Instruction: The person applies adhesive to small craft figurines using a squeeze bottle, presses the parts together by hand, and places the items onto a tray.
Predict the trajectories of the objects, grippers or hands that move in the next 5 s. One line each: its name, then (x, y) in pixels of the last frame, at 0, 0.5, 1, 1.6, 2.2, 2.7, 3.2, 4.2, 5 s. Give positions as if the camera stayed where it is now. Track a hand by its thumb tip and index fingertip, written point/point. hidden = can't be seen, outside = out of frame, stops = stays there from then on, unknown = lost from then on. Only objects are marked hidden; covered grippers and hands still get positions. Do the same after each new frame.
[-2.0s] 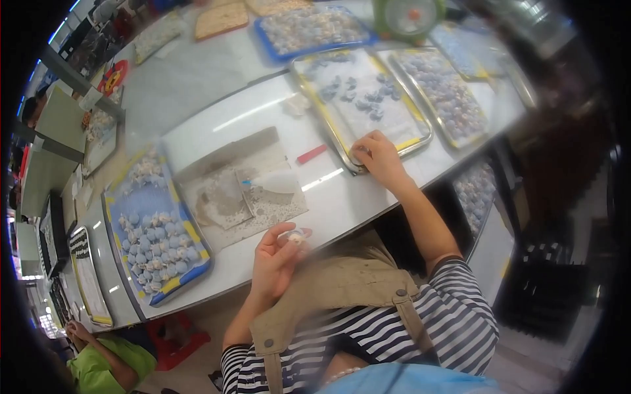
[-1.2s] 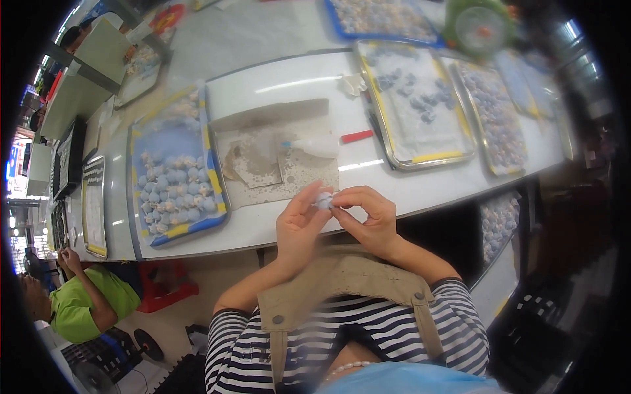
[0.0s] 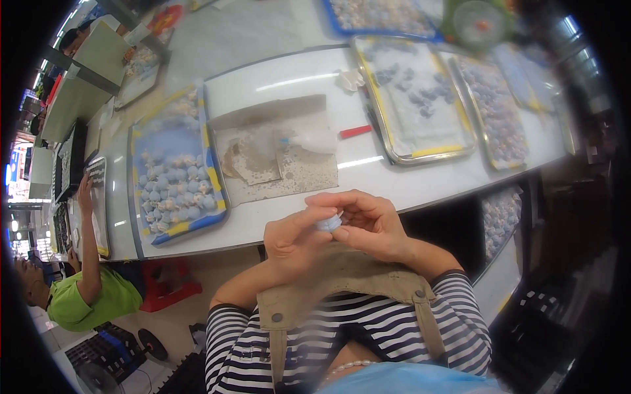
white squeeze glue bottle with blue tip: (315, 143) (315, 143) (315, 143) (315, 143) (292, 150) (359, 185) (357, 217) (362, 210) (299, 156)
small blue and cream figurine: (328, 222) (219, 174) (304, 221) hidden hidden hidden hidden hidden hidden
small blue and cream figurine: hidden hidden hidden hidden (203, 191) (294, 205) (290, 215) (296, 212) (254, 216)
small light blue figurine cap: (328, 225) (219, 175) (303, 222) hidden hidden hidden hidden hidden hidden
left hand: (325, 233)/(327, 211) (220, 181)/(219, 164) (301, 232)/(303, 208) (135, 137)/(130, 135) (210, 200)/(210, 178) (291, 210)/(296, 192) (296, 224)/(289, 201) (298, 220)/(293, 201) (256, 224)/(252, 204)
right hand: (335, 231)/(319, 201) (223, 175)/(216, 159) (312, 220)/(294, 196) (279, 171)/(279, 158) (294, 162)/(299, 139) (352, 192)/(360, 179) (340, 225)/(357, 208) (339, 216)/(356, 203) (354, 114)/(356, 110)

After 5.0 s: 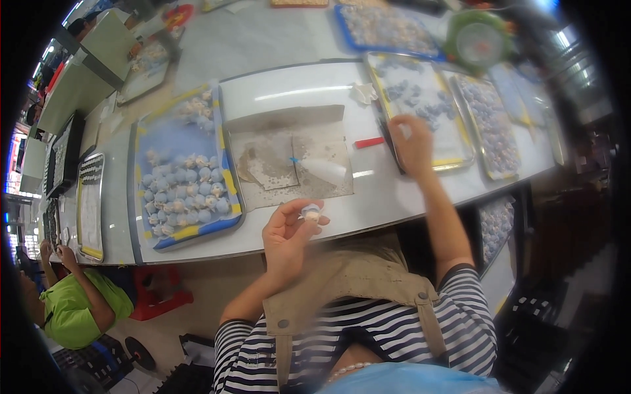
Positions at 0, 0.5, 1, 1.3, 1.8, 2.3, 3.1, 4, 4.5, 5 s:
small blue and cream figurine: (311, 214) (348, 208) (363, 205) (354, 208) (362, 205) (369, 205) (380, 211) (348, 213) (202, 177) hidden
small light blue figurine cap: hidden hidden (367, 212) (356, 210) (363, 208) (370, 207) (380, 213) (347, 215) hidden hidden
left hand: (314, 223)/(308, 202) (353, 220)/(348, 197) (368, 218)/(363, 192) (356, 217)/(354, 195) (366, 215)/(361, 191) (370, 215)/(365, 191) (380, 221)/(384, 201) (349, 220)/(348, 201) (212, 183)/(201, 172) (177, 119)/(177, 105)
right hand: (395, 125)/(395, 122) (413, 119)/(412, 109) (378, 216)/(377, 208) (368, 216)/(368, 205) (377, 213)/(379, 205) (382, 214)/(387, 204) (386, 218)/(368, 192) (357, 212)/(336, 198) (351, 208)/(335, 181) (353, 153)/(356, 136)

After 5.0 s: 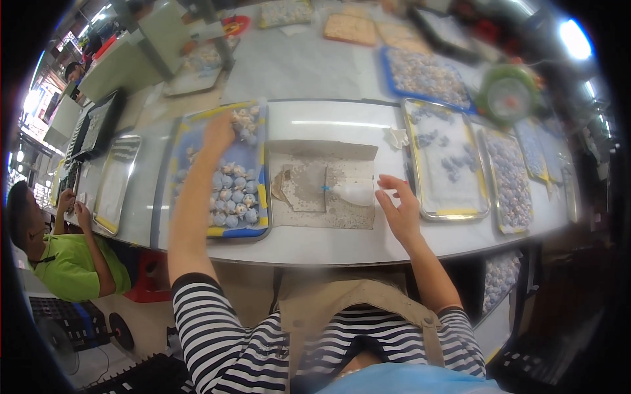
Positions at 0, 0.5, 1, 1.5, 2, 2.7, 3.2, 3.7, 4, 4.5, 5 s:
white squeeze glue bottle with blue tip: (356, 193) (369, 201) (420, 251) (411, 255) (415, 253) (358, 197) (354, 209) stops
small blue and cream figurine: hidden (353, 228) (374, 243) (368, 247) (375, 245) (355, 254) (382, 242) (387, 237) (378, 233) (383, 236) (392, 235)
left hand: (226, 129)/(228, 116) (352, 235)/(352, 216) (380, 251)/(377, 233) (374, 255)/(371, 237) (378, 253)/(374, 236) (352, 252)/(357, 237) (382, 248)/(386, 232) (391, 251)/(391, 227) (378, 243)/(377, 221) (386, 245)/(385, 224) (393, 245)/(392, 227)
right hand: (380, 193)/(384, 179) (378, 208)/(384, 196) (425, 251)/(437, 240) (410, 255)/(424, 246) (419, 252)/(430, 245) (383, 190)/(387, 185) (457, 180)/(458, 173) (396, 251)/(396, 243) (386, 246)/(388, 236) (391, 244)/(394, 233) (403, 244)/(406, 235)

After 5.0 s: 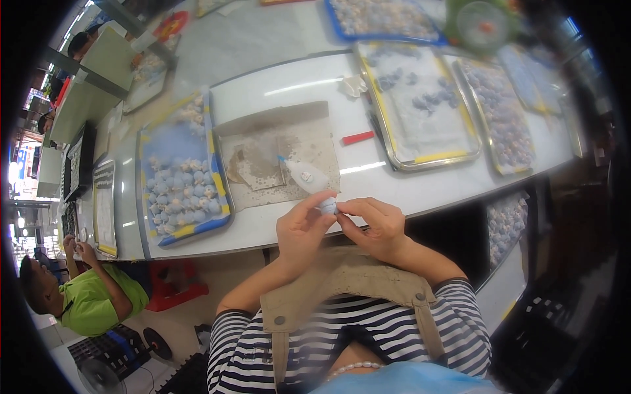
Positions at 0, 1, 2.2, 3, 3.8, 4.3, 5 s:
white squeeze glue bottle with blue tip: (308, 176) (308, 176) (308, 176) (296, 176) (387, 203) (379, 217) (369, 218)
small blue and cream figurine: (327, 206) (346, 228) (344, 228) hidden hidden hidden hidden
small blue and cream figurine: hidden hidden hidden hidden (320, 214) (304, 216) (301, 221)
small light blue figurine cap: (328, 209) (346, 230) (343, 230) hidden hidden hidden hidden
left hand: (333, 217)/(330, 195) (342, 239)/(351, 215) (342, 238)/(346, 215) (179, 134)/(183, 120) (323, 219)/(324, 198) (307, 225)/(304, 200) (307, 230)/(301, 206)
right hand: (344, 215)/(343, 204) (348, 240)/(331, 206) (349, 236)/(327, 209) (279, 193)/(280, 168) (379, 209)/(387, 195) (356, 229)/(372, 211) (342, 231)/(358, 214)

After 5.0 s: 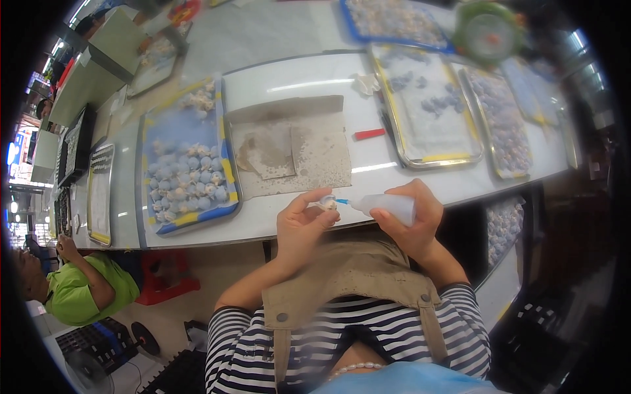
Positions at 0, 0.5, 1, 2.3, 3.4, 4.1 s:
white squeeze glue bottle with blue tip: (388, 207) (378, 178) (369, 157) (362, 156) stops
small blue and cream figurine: (327, 204) (335, 201) (325, 200) (347, 182) (335, 195) (341, 196)
small light blue figurine cap: hidden hidden hidden (368, 194) (336, 197) (341, 197)
left hand: (334, 213)/(327, 189) (341, 211)/(334, 189) (323, 205)/(322, 186) (353, 203)/(345, 173) (339, 206)/(338, 183) (339, 203)/(342, 186)

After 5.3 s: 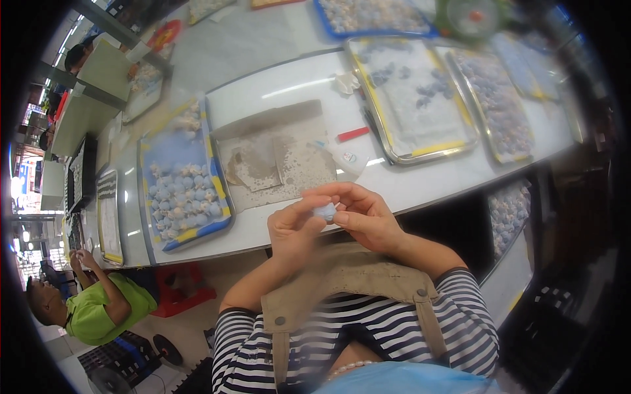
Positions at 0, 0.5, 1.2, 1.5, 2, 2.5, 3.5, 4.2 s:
white squeeze glue bottle with blue tip: (346, 158) (346, 158) (346, 158) (346, 156) (349, 158) (351, 161) (381, 206) (380, 205)
small blue and cream figurine: hidden hidden hidden (153, 148) (177, 177) (227, 206) (289, 217) (295, 215)
left hand: (321, 219)/(325, 200) (314, 213)/(316, 194) (162, 148)/(166, 138) (157, 153)/(153, 138) (181, 188)/(175, 165) (229, 218)/(228, 192) (295, 228)/(289, 205) (299, 225)/(294, 202)
right hand: (335, 216)/(318, 191) (333, 216)/(319, 189) (298, 176)/(297, 158) (309, 179)/(311, 157) (323, 181)/(322, 156) (315, 185)/(317, 164) (331, 224)/(348, 207) (338, 218)/(353, 204)

